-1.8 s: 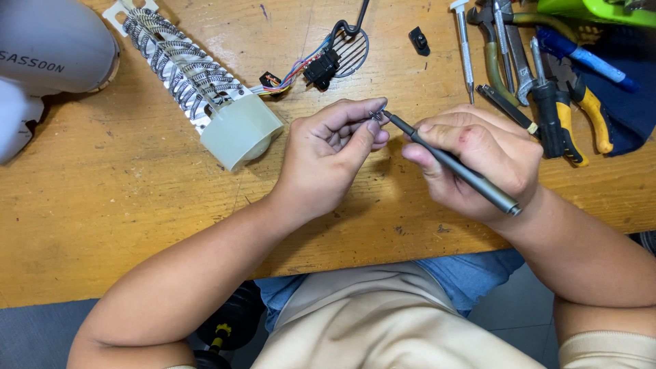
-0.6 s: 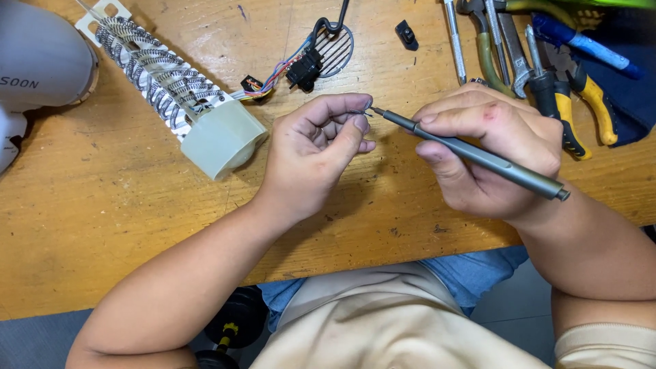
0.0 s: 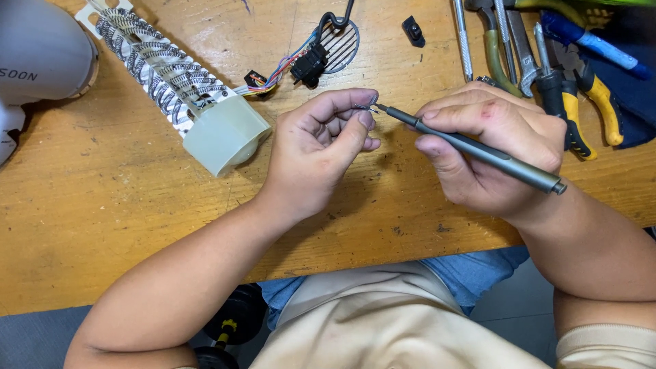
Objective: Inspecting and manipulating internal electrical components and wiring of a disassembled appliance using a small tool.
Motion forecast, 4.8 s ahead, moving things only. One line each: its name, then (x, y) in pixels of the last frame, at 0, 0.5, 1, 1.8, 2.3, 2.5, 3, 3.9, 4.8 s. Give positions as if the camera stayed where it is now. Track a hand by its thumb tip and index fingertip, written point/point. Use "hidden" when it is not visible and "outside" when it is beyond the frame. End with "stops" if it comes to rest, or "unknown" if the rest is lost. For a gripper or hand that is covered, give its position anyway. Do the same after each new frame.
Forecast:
gray pen-style precision screwdriver: (468, 147) (460, 155) (451, 160) (469, 157) (472, 153) (469, 155) (453, 157) (451, 176) (502, 123)
left hand: (368, 119)/(374, 97) (370, 122)/(375, 101) (365, 126)/(369, 107) (371, 129)/(371, 112) (365, 119)/(367, 108) (366, 119)/(368, 108) (370, 119)/(368, 107) (371, 131)/(369, 119) (370, 119)/(381, 94)
right hand: (420, 132)/(425, 119) (405, 148)/(421, 128) (402, 151)/(412, 131) (422, 145)/(424, 130) (426, 137)/(431, 125) (428, 143)/(431, 128) (408, 147)/(417, 128) (408, 157)/(416, 146) (447, 113)/(454, 97)

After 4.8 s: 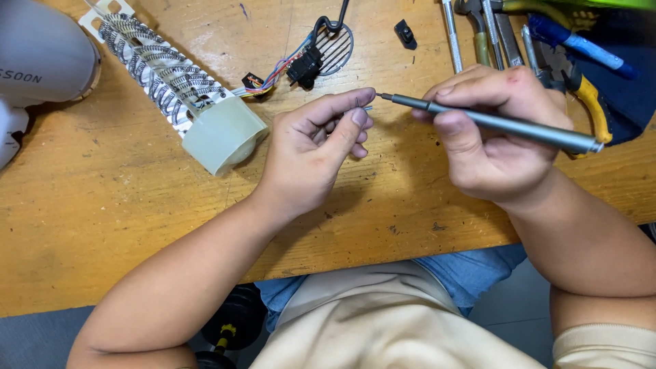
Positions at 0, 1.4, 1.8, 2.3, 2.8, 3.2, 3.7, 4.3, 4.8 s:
gray pen-style precision screwdriver: (486, 120) (466, 153) (464, 150) (462, 151) (452, 156) (448, 161) (442, 167) (492, 126) (472, 144)
small metal switch contact piece: (367, 108) (360, 112) (361, 111) (360, 110) (358, 111) (356, 118) (356, 119) (363, 112) (361, 112)
left hand: (362, 119)/(372, 95) (368, 122)/(367, 114) (367, 122)/(369, 107) (366, 121)/(366, 107) (365, 122)/(363, 114) (364, 128)/(361, 122) stops
right hand: (434, 111)/(440, 95) (420, 148)/(421, 127) (416, 144)/(421, 123) (416, 143)/(421, 123) (402, 148)/(410, 129) (399, 150)/(407, 136) (396, 153)/(405, 138) (443, 116)/(446, 110) (422, 130)/(430, 121)

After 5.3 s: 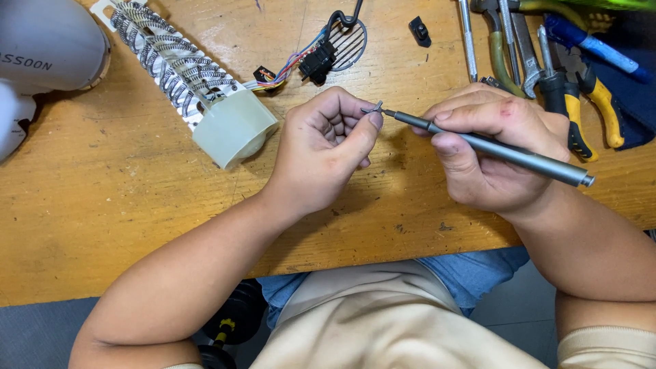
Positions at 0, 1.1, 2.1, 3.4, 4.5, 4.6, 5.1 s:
gray pen-style precision screwdriver: (486, 146) (434, 184) (496, 162) (434, 190) (422, 121) stops
left hand: (380, 117)/(374, 126) (378, 123)/(374, 127) (381, 121)/(381, 125) (378, 123)/(380, 125) (376, 121)/(378, 118) (375, 120)/(376, 117) (382, 117)/(389, 99)
right hand: (437, 128)/(443, 119) (398, 169)/(412, 156) (450, 140)/(450, 132) (395, 171)/(408, 157) (437, 139)/(402, 103) (436, 139)/(399, 103) (397, 125)/(387, 99)

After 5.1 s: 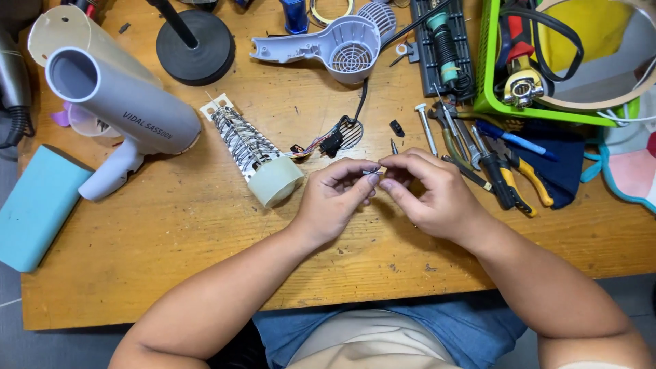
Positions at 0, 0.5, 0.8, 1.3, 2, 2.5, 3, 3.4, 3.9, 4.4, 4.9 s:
left hand: (375, 177)/(379, 166) (375, 182)/(377, 171) (372, 184)/(362, 155) (366, 187)/(371, 174) (373, 187)/(372, 176) (371, 186)/(368, 170) (366, 181)/(368, 170) (369, 188)/(366, 168) (375, 200)/(372, 174) (379, 194)/(362, 186) (376, 189)/(367, 180)
right hand: (384, 181)/(377, 164) (386, 175)/(379, 178) (386, 172)/(388, 171) (386, 181)/(386, 177) (379, 183)/(380, 176) (380, 180)/(384, 174) (383, 175)/(385, 175) (384, 175)/(383, 167) (382, 184)/(383, 172) (382, 177)/(374, 164) (381, 180)/(380, 170)

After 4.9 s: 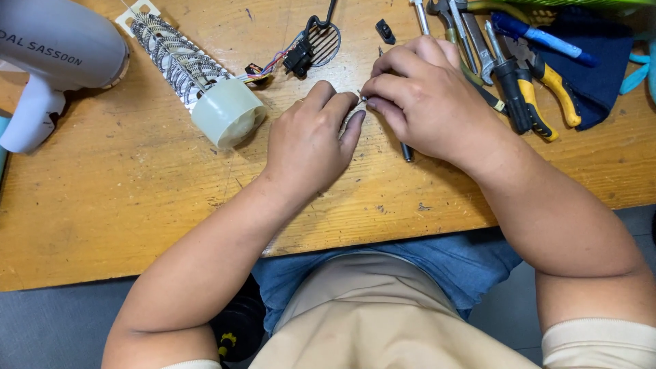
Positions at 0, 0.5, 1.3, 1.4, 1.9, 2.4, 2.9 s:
left hand: (361, 116)/(350, 106) (360, 108)/(350, 104) (357, 106)/(348, 111) (356, 106)/(347, 111) (354, 108)/(346, 110) (342, 300)/(329, 286) (278, 232)/(249, 222)
right hand: (368, 104)/(366, 90) (370, 99)/(372, 91) (374, 102)/(379, 98) (375, 101)/(379, 97) (376, 99)/(376, 91) (374, 93)/(369, 62) (314, 172)/(293, 100)

